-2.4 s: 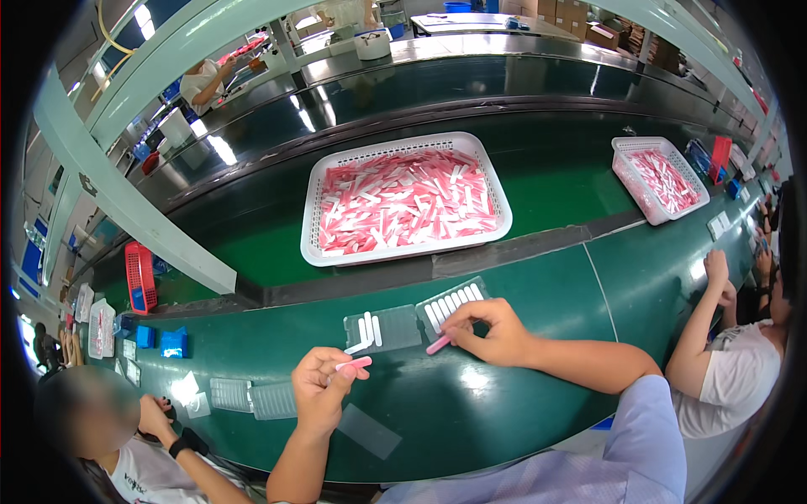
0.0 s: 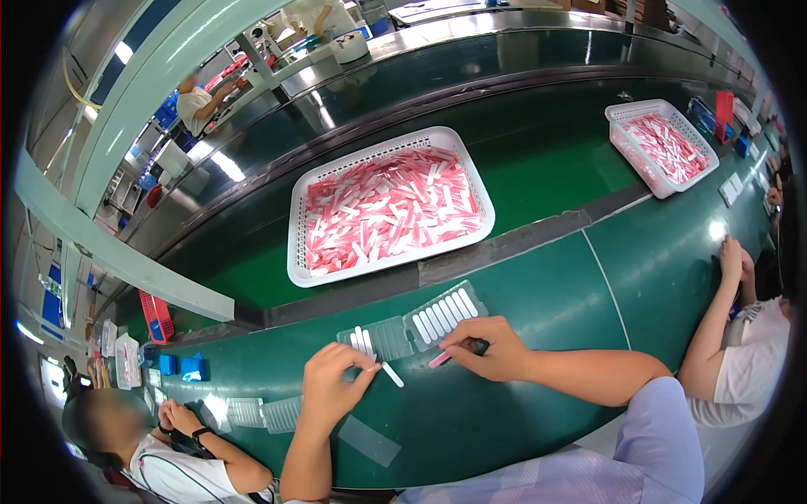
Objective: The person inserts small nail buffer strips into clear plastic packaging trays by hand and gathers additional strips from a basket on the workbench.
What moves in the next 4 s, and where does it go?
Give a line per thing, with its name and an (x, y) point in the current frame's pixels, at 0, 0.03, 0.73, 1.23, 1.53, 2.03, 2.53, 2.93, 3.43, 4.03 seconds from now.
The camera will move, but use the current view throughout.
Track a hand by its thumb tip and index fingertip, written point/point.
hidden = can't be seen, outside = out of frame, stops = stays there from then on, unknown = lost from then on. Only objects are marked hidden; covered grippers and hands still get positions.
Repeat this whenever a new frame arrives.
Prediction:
pink and white nail buffer strip: (392, 374) (392, 374) (392, 374) (392, 374) (392, 374) (392, 374) (392, 374) (392, 386) (375, 377) (348, 362)
pink and white nail buffer strip: hidden hidden (371, 352) (366, 341) (374, 346) (387, 353) stops
left hand: (373, 367)/(365, 367) (374, 361)/(368, 365) (380, 355)/(367, 378) (374, 343)/(367, 350) (383, 345)/(381, 340) (401, 360)/(391, 340) (378, 370)/(383, 349) (393, 395)/(390, 391) (324, 365)/(331, 366) (334, 371)/(344, 358)

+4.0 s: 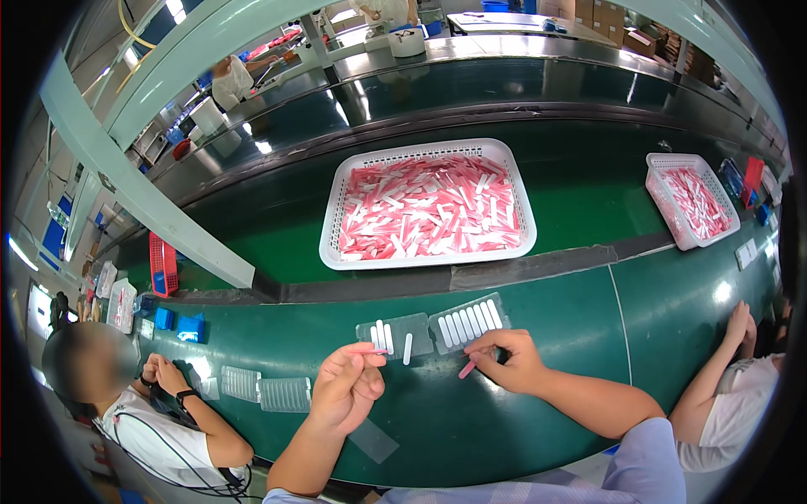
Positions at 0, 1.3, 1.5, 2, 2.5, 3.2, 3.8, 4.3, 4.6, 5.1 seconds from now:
pink and white nail buffer strip: (372, 352) (367, 371) (365, 364) (359, 357) (389, 346) (396, 334) stops
pink and white nail buffer strip: (407, 349) (407, 349) (407, 349) (407, 349) (407, 349) (400, 333) (400, 325) stops
pink and white nail buffer strip: (468, 368) (469, 367) (468, 368) (468, 367) (468, 367) (465, 372) (463, 376) (446, 390) (455, 369) (475, 362)
pink and white nail buffer strip: hidden hidden hidden hidden hidden hidden (464, 361) (452, 377) (480, 363) (467, 385)
left hand: (352, 358)/(365, 347) (353, 364)/(368, 368) (354, 359)/(368, 363) (355, 346)/(363, 357) (392, 343)/(397, 344) (407, 369)/(405, 334) (456, 436)/(463, 390) (442, 406)/(441, 376) (372, 366)/(372, 350) (361, 364)/(371, 358)

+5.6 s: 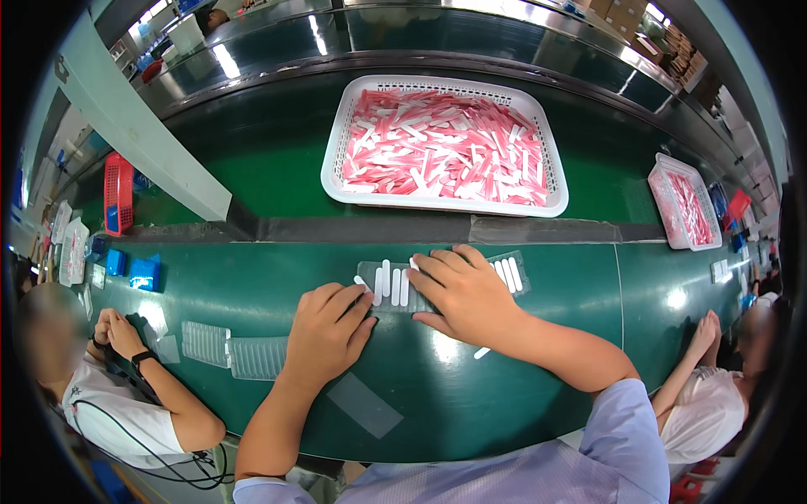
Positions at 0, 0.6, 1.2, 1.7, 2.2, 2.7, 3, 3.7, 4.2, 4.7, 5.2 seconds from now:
clear plastic tray full of strips: (494, 278) (494, 278) (482, 285) (508, 287) (431, 312) (290, 293) (250, 290) (226, 296) stops
partly filled clear plastic tray: (396, 287) (396, 287) (403, 288) (409, 288) (397, 285) (397, 285) (397, 285) (401, 287) (395, 286) (397, 285) (434, 313)
pink and white nail buffer strip: (405, 287) (405, 287) (404, 286) hidden hidden hidden (405, 292) (407, 289) (408, 288) (406, 288) (447, 315)
pink and white nail buffer strip: (414, 270) (412, 287) (413, 286) hidden hidden hidden (414, 290) (416, 288) (417, 288) (415, 288) (455, 315)
left hand: (371, 324)/(373, 299) (375, 333)/(378, 309) (378, 316)/(377, 291) (385, 319)/(386, 297) (395, 360)/(361, 281) (289, 321)/(273, 271) (250, 324)/(232, 273) (381, 327)/(386, 282) (390, 338)/(387, 284) (383, 316)/(382, 257) (417, 344)/(413, 304)
right hand: (423, 315)/(415, 275) (424, 336)/(415, 288) (494, 317)/(475, 266) (538, 310)/(531, 250) (475, 329)/(458, 264) (357, 321)/(328, 268) (453, 296)/(446, 255) (490, 298)/(482, 293) (489, 297)/(482, 293) (482, 301)/(473, 276) (480, 300)/(457, 272)

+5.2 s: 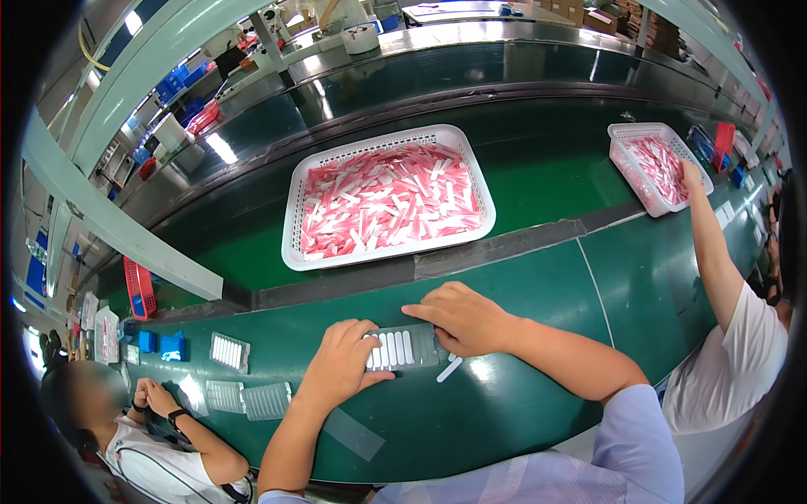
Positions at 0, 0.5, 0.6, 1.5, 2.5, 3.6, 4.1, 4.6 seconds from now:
partly filled clear plastic tray: (400, 348) (399, 345) (401, 350) (427, 355) (429, 348) (442, 311) (438, 342) (437, 371)
pink and white nail buffer strip: (400, 348) (398, 345) (405, 349) (429, 353) (430, 346) (447, 312) hidden hidden
pink and white nail buffer strip: (407, 346) (407, 344) (414, 348) (438, 348) (440, 341) (455, 313) hidden hidden
pink and white nail buffer strip: hidden hidden (372, 354) (388, 367) (385, 360) (395, 342) (371, 332) hidden
left hand: (392, 377)/(378, 343) (390, 371)/(382, 331) (394, 375)/(385, 331) (391, 312)/(427, 313) (365, 338)/(386, 324) (380, 338)/(387, 318) (369, 333)/(373, 316) (370, 374)/(380, 355)
right hand: (444, 329)/(409, 309) (443, 333)/(408, 311) (440, 338)/(407, 316) (451, 368)/(407, 371) (450, 355)/(407, 359) (464, 320)/(414, 316) (452, 368)/(411, 343) (457, 393)/(409, 363)

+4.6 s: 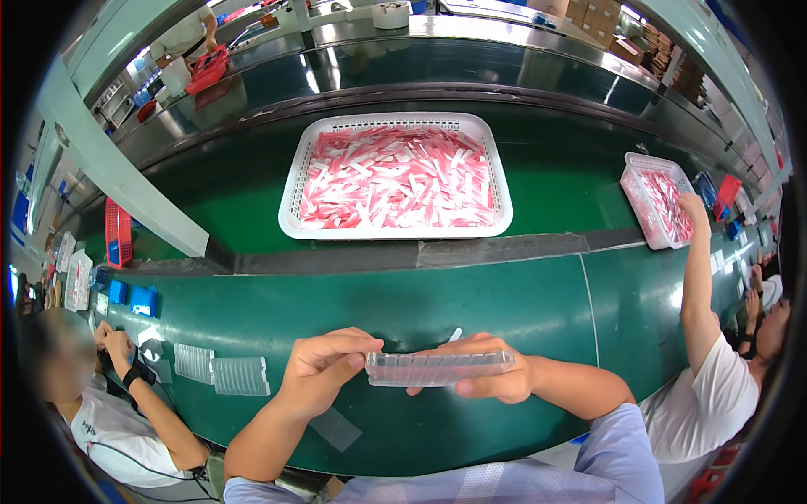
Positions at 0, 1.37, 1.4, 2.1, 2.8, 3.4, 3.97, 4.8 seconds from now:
partly filled clear plastic tray: (438, 368) (400, 364) (400, 358) (400, 348) (393, 348) stops
pink and white nail buffer strip: hidden (398, 363) (399, 358) (390, 305) (392, 299) (409, 336) (411, 325) hidden
pink and white nail buffer strip: hidden (408, 366) (408, 360) (409, 343) (408, 344) hidden hidden hidden
left hand: (363, 362)/(378, 344) (357, 361)/(367, 353) (354, 359)/(364, 351) (366, 380)/(371, 361) (364, 379)/(366, 359) (365, 379)/(368, 359) (366, 378)/(366, 359) (226, 371)/(191, 338)
right hand: (457, 393)/(408, 356) (427, 356)/(393, 342) (426, 348)/(394, 333) (416, 322)/(405, 301) (408, 309)/(406, 299) (409, 352)/(405, 333) (411, 346)/(409, 316) (415, 371)/(405, 339)

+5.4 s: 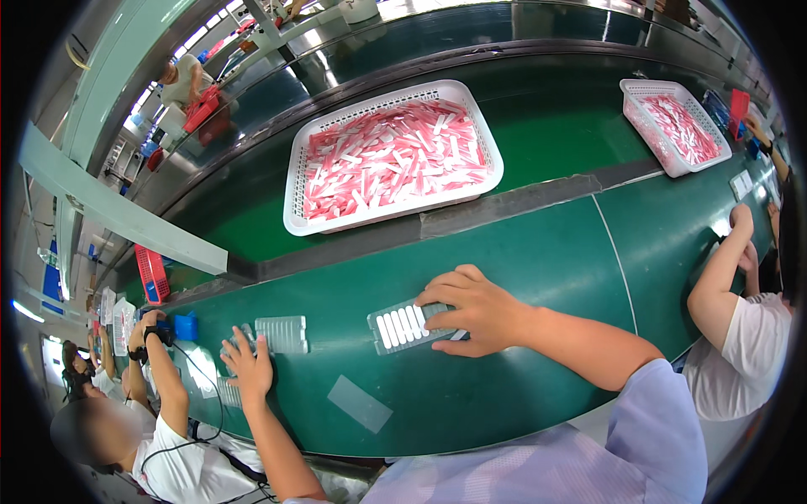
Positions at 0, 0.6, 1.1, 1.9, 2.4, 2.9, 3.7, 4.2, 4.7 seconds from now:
partly filled clear plastic tray: (411, 324) (422, 310) (419, 298) (423, 298) (422, 281) (431, 296) stops
empty clear plastic tray: (281, 334) (345, 297) (337, 305) (326, 308) stops
empty clear plastic tray: (242, 338) (283, 313) (278, 306) (268, 312) stops
pink and white nail buffer strip: hidden hidden (421, 274) (428, 277) (439, 289) hidden hidden hidden hidden
left hand: (263, 337)/(236, 330) (336, 305)/(292, 291) (323, 313)/(285, 289) (422, 275)/(434, 255) (438, 298)/(440, 284) (437, 329)/(421, 271) outside outside outside
right hand: (442, 345)/(438, 330) (448, 333)/(448, 327) (452, 309)/(441, 295) (455, 312)/(442, 291) (446, 294)/(446, 286) (446, 291)/(440, 266) (445, 300)/(440, 260) stops

